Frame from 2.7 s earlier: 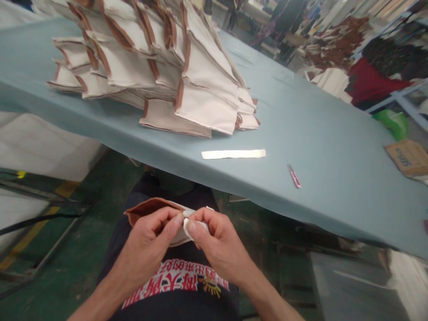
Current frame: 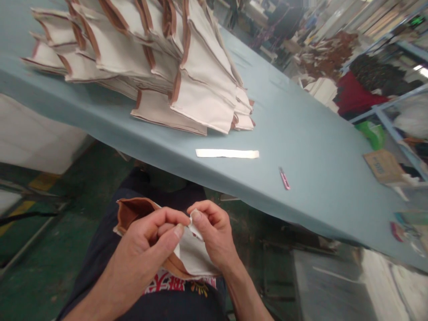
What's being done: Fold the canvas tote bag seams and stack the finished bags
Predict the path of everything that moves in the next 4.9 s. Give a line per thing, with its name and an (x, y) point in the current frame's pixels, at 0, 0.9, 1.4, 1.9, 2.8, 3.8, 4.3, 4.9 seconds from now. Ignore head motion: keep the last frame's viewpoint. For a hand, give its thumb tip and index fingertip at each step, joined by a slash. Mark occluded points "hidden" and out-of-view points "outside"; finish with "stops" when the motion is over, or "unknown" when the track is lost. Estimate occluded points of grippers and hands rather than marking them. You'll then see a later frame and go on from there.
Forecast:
white fabric strip: (194, 226) (187, 232) (193, 229) (196, 222) (193, 242) (188, 259) (195, 264) (190, 262)
left hand: (188, 226)/(186, 228) (192, 232)/(185, 239) (186, 231)/(182, 237) (182, 232)/(179, 238) (192, 257)/(175, 263) (183, 282)/(164, 289) (180, 247)/(166, 275) (190, 271)/(168, 280)
right hand: (191, 212)/(183, 216) (188, 224)/(184, 225) (183, 232)/(184, 220) (195, 231)/(188, 240) (196, 250)/(193, 263) (201, 273)/(183, 274) (201, 266)/(192, 271) (195, 273)/(189, 277)

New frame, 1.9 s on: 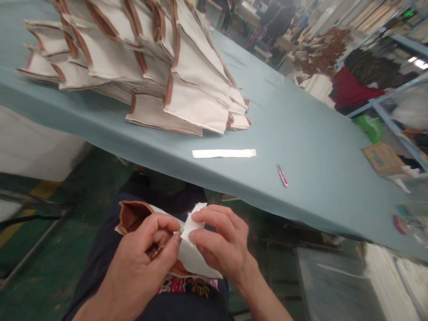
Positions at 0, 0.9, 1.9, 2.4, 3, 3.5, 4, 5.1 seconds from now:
white fabric strip: (193, 223) (190, 243) (185, 260) (191, 266) (188, 264) (190, 269) stops
left hand: (179, 234)/(176, 240) (189, 259)/(173, 266) (180, 284)/(162, 292) (177, 249)/(164, 278) (186, 273)/(166, 282) (185, 263)/(162, 286) (189, 283)/(163, 286) (190, 286)/(169, 294)
right hand: (191, 233)/(183, 241) (192, 251)/(190, 264) (196, 274)/(181, 276) (198, 267)/(189, 273) (192, 274)/(186, 279) (190, 276)/(187, 288) (186, 280)/(185, 286) (194, 278)/(189, 294)

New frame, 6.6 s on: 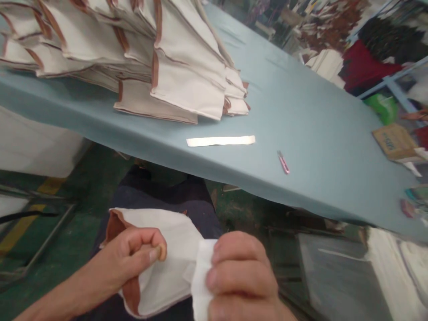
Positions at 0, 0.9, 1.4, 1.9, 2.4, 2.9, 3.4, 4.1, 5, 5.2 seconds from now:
white fabric strip: hidden (180, 249) (190, 240) (191, 235) (187, 242) (173, 234) (172, 241) (171, 242) (173, 249) (170, 249)
left hand: (176, 248)/(154, 263) (174, 257)/(171, 265) (173, 230)/(168, 237) (182, 233)/(183, 222) (186, 235)/(174, 242) (177, 232)/(161, 244) (176, 234)/(162, 252) (176, 241)/(158, 258) (168, 252)/(153, 272) (169, 244)/(156, 270)

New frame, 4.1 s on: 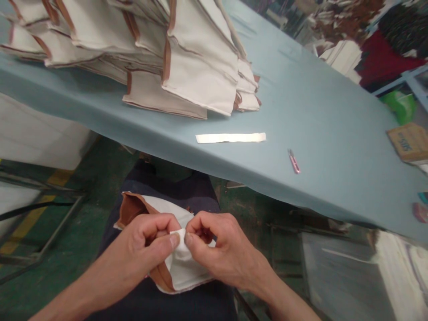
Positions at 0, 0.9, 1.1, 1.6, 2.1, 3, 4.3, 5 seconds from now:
white fabric strip: (181, 242) (183, 248) (180, 249) (173, 256) (180, 262) (178, 268) stops
left hand: (186, 240)/(168, 257) (178, 250)/(163, 271) (178, 243)/(166, 268) (176, 246)/(158, 269) (171, 252)/(160, 276) (170, 260)/(156, 276) (169, 265)/(150, 282) (171, 258)/(153, 282)
right hand: (189, 237)/(190, 249) (194, 239)/(192, 248) (193, 241)/(187, 249) (197, 230)/(194, 244) (192, 250)/(191, 258) (185, 260)/(189, 266) (196, 239)/(196, 244) (184, 260)/(184, 249)

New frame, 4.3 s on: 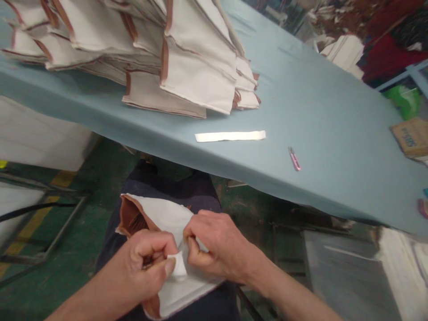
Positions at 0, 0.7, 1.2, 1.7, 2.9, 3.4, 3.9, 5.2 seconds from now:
white fabric strip: (178, 265) (179, 264) (181, 267) hidden (180, 263) (182, 267) (177, 255) (175, 258)
left hand: (170, 262)/(152, 279) (171, 255)/(153, 279) (175, 263)/(160, 287) unknown
right hand: (196, 237)/(196, 242) (183, 257)/(184, 246) (189, 257)/(191, 265) (203, 223)/(200, 229) (188, 255)/(183, 259) (217, 213)/(223, 229) (179, 255)/(185, 251) (178, 241)/(178, 257)

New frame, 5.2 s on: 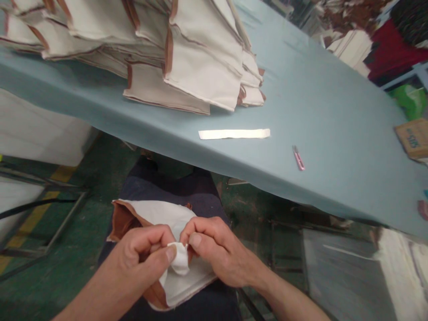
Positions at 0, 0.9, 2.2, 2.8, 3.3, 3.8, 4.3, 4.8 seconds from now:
white fabric strip: (179, 258) (178, 268) (173, 264) (174, 263) (177, 247) (174, 236) (177, 231) (174, 238)
left hand: (181, 245)/(162, 271) (176, 259)/(158, 283) (177, 252)/(159, 279) (182, 259)/(159, 279) (172, 242)/(156, 276) (169, 233)/(155, 264) (165, 248)/(151, 255) (158, 268)/(153, 285)
right hand: (182, 240)/(183, 256) (170, 270)/(186, 269) (160, 266)/(180, 266) (177, 249)/(184, 261) (181, 237)/(180, 245) (176, 225)/(179, 234) (180, 218)/(183, 227) (174, 222)/(179, 236)

